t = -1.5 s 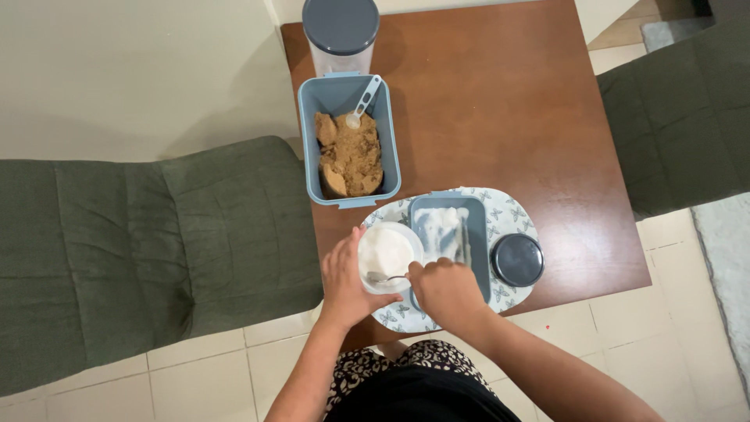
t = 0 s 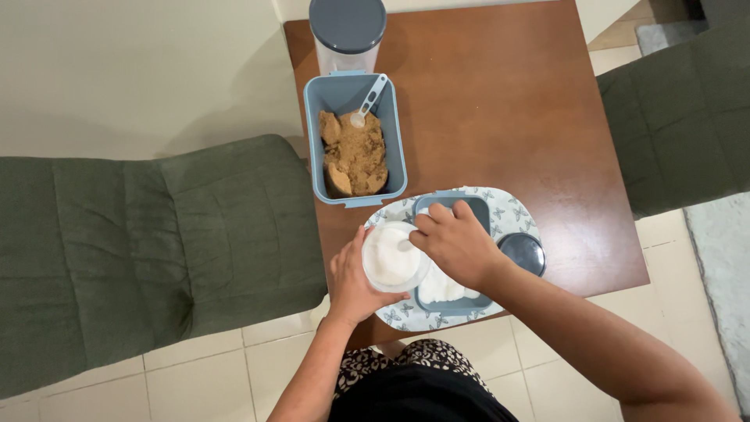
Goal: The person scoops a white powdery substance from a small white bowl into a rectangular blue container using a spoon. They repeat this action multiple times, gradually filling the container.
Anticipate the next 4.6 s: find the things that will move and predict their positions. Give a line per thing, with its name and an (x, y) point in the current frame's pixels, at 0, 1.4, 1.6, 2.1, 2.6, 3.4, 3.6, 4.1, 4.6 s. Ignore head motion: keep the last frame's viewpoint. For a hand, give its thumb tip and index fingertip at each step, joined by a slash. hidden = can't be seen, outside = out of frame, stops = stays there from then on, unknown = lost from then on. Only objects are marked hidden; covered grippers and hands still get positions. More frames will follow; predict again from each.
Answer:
metal spoon: (412, 243) (410, 262) (416, 249) (403, 258) (409, 265) (414, 252) (419, 253) (440, 247) (470, 220)
left hand: (408, 299)/(360, 226) (409, 304)/(362, 229) (409, 305)/(361, 231) (407, 299)/(360, 227) (404, 296)/(358, 226) (407, 292)/(363, 223) (408, 290)/(364, 223) (406, 290)/(358, 229) (434, 325)/(429, 322)
right hand: (434, 245)/(428, 244) (434, 266)/(426, 262) (446, 255)/(434, 251) (425, 259)/(418, 256) (433, 270)/(424, 265) (440, 261)/(444, 261) (443, 266)/(450, 266) (469, 262)/(476, 265) (486, 231)/(490, 237)

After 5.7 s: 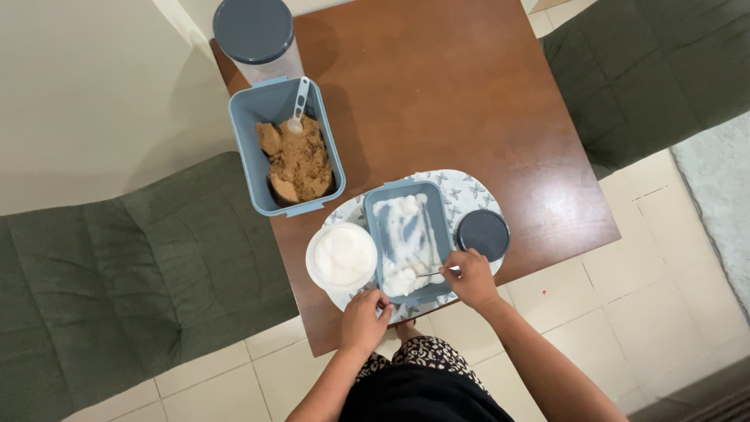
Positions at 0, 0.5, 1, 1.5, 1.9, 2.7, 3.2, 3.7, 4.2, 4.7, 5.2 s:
metal spoon: (425, 274) (449, 261) (435, 244) (358, 247) (364, 259) (357, 248) (362, 251) (363, 265) (350, 253) (368, 246) (449, 257)
left hand: (391, 307)/(384, 305) (407, 316)/(405, 313) (346, 296)/(325, 274) (339, 302)/(295, 264) (350, 302)/(303, 254) (362, 302)/(310, 244) (365, 299)/(312, 241) (365, 300)/(312, 240) (365, 298)/(313, 242) (363, 297)/(309, 246) (399, 320)/(393, 314)
right hand: (442, 269)/(449, 272) (469, 260)/(477, 262) (462, 242)/(471, 244) (376, 248)/(385, 254) (381, 252)/(387, 256) (374, 244)/(375, 244) (375, 246)/(381, 245) (375, 257)/(379, 255) (366, 252)/(360, 251) (394, 245)/(401, 246) (467, 259)/(472, 267)

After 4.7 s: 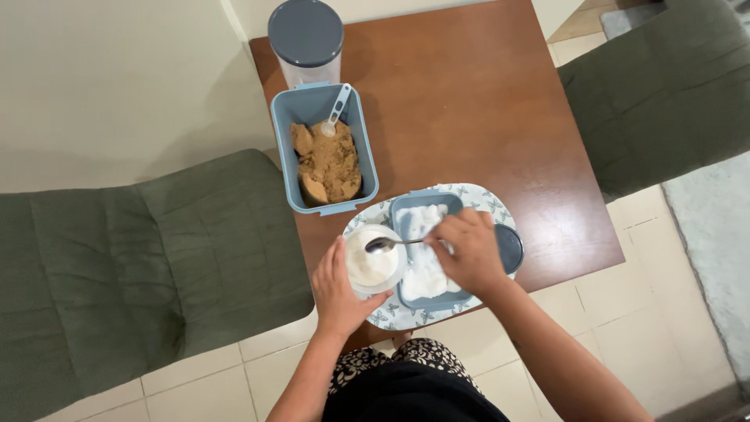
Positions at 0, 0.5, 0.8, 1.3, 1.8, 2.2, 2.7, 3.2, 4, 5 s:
metal spoon: (403, 241) (472, 260) (465, 272) (447, 284) (473, 271) (476, 252) (398, 249) (388, 260) (391, 262) (382, 268)
left hand: (389, 292)/(340, 239) (419, 318)/(414, 312) (415, 312)/(406, 303) (412, 311)/(407, 301) (426, 309)/(425, 302) (376, 285)/(341, 257) (384, 302)/(343, 250) (387, 300)/(341, 240) stops
right hand: (429, 242)/(436, 244) (489, 263)/(494, 271) (487, 273)/(495, 277) (466, 282)/(474, 285) (494, 272)/(501, 275) (504, 253)/(512, 252) (410, 244)/(417, 246) (407, 256)/(416, 258) (410, 256)/(416, 257) (406, 276)/(396, 273)

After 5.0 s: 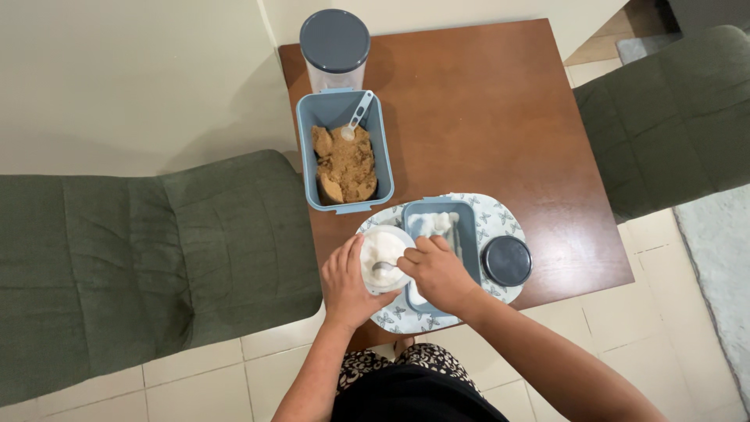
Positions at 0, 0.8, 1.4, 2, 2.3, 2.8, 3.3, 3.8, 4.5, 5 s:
right hand: (416, 275)/(407, 271) (423, 266)/(413, 264) (418, 271)/(407, 268) (428, 268)/(418, 266) (426, 270)/(415, 267) (410, 263)/(421, 260) (424, 281)/(422, 279) (427, 265)/(425, 264) (420, 258)/(424, 257) (416, 256)/(421, 257)

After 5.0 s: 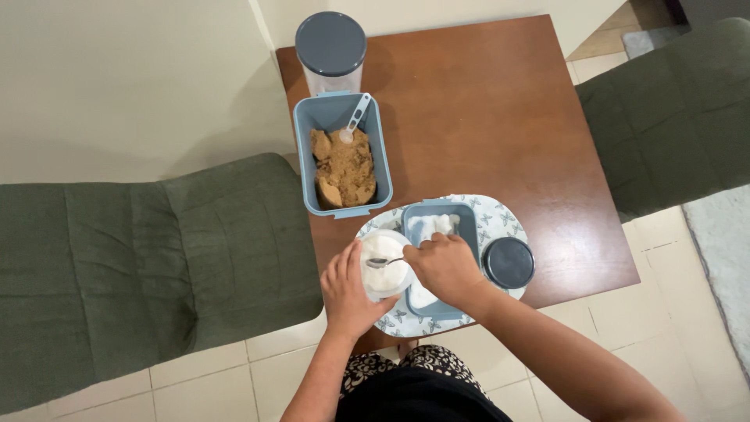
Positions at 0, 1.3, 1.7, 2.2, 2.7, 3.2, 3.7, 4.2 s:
metal spoon: (393, 260) (396, 269) (408, 257) (478, 244) (465, 225) (458, 243) (444, 293) (445, 296)
left hand: (395, 298)/(357, 243) (395, 298)/(358, 243) (396, 297)/(359, 243) (424, 321)/(419, 303) (414, 324)/(406, 315) (412, 318)/(402, 315) stops
right hand: (414, 261)/(419, 262) (417, 267)/(416, 266) (424, 259)/(436, 257) (495, 247)/(506, 254) (475, 234)/(484, 241) (474, 253)/(486, 259) (456, 296)/(468, 300) (460, 297)/(471, 299)

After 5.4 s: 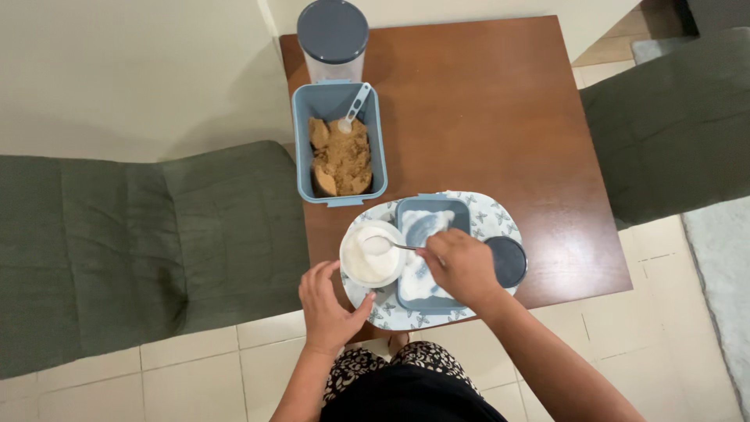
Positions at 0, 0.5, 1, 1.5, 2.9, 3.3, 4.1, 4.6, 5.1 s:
metal spoon: (401, 246) (384, 260) (395, 263) (396, 253) (455, 242) (466, 209) (461, 240) (478, 214) (478, 216)
left hand: (370, 295)/(336, 264) (377, 293)/(340, 259) (378, 292)/(340, 258) (377, 291)/(339, 259) (397, 295)/(398, 283) (401, 287)/(403, 273) stops
right hand: (421, 251)/(434, 253) (397, 259)/(407, 259) (407, 257)/(416, 251) (407, 252)/(418, 246) (482, 254)/(475, 248) (489, 228)/(482, 220) (484, 256)/(478, 250) (503, 235)/(495, 228) (503, 246)/(495, 232)

